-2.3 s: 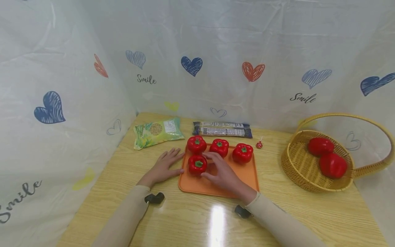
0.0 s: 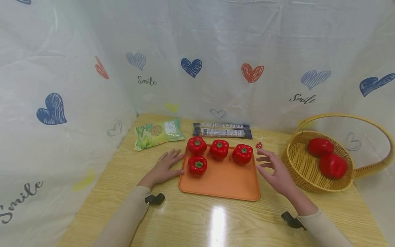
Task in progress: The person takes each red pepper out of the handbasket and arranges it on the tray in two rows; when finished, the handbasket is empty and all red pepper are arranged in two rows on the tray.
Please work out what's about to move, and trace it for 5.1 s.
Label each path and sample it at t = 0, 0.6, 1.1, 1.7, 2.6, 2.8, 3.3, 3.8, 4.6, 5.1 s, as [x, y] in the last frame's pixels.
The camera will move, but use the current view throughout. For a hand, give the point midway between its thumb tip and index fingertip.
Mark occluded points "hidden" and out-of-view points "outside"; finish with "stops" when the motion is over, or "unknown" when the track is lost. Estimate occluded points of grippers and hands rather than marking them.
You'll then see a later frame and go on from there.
red bell pepper: [333, 166] [333, 166] [333, 166] [333, 166] [331, 164] [331, 163] [323, 164] [320, 164] [318, 168] [318, 168]
right hand: [256, 159] [277, 160] [298, 159] [319, 159] [332, 156] [334, 156] [328, 159] [322, 160] [319, 163] [319, 164]

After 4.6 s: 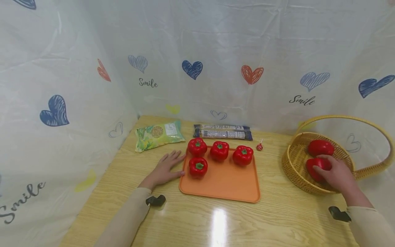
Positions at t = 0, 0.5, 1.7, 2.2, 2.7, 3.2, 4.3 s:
red bell pepper: [318, 169] [318, 169] [315, 161] [313, 160] [308, 160] [306, 158] [290, 160]
right hand: [319, 164] [320, 165] [317, 160] [316, 160] [313, 161] [312, 159] [295, 163]

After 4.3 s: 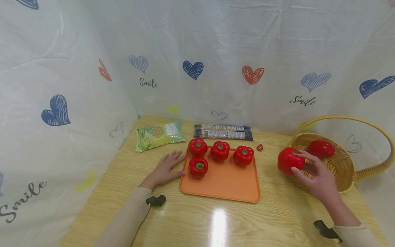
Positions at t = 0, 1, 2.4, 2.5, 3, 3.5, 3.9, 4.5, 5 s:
red bell pepper: [291, 161] [272, 167] [245, 169] [243, 169] [234, 170] [226, 170] [223, 170] stops
right hand: [295, 164] [277, 171] [248, 175] [246, 175] [236, 176] [229, 176] [226, 176] [224, 174] [223, 173]

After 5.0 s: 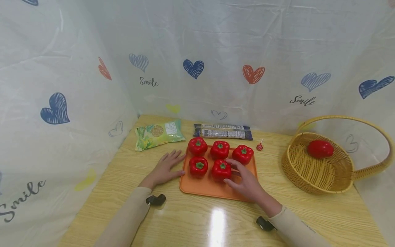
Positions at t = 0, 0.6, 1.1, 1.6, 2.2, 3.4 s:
right hand: [223, 172] [223, 172] [224, 171] [233, 172] [250, 170] [297, 157]

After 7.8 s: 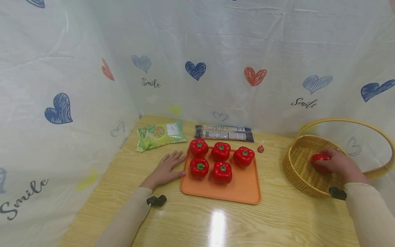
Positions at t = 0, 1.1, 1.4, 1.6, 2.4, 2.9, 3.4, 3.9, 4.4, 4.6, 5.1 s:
red bell pepper: [322, 162] [323, 163] [323, 162] [322, 162] [318, 161] [313, 160] [308, 160] [300, 161] [287, 165] [282, 166] [268, 170]
right hand: [320, 159] [321, 161] [322, 161] [321, 160] [318, 161] [314, 163] [309, 164] [300, 166] [288, 170] [283, 172] [270, 177]

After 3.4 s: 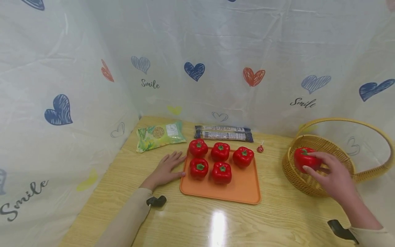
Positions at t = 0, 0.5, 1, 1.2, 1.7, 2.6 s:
red bell pepper: [307, 159] [299, 161] [287, 165] [281, 166] [268, 170] [248, 176]
right hand: [308, 164] [299, 166] [287, 170] [283, 172] [269, 176] [251, 184]

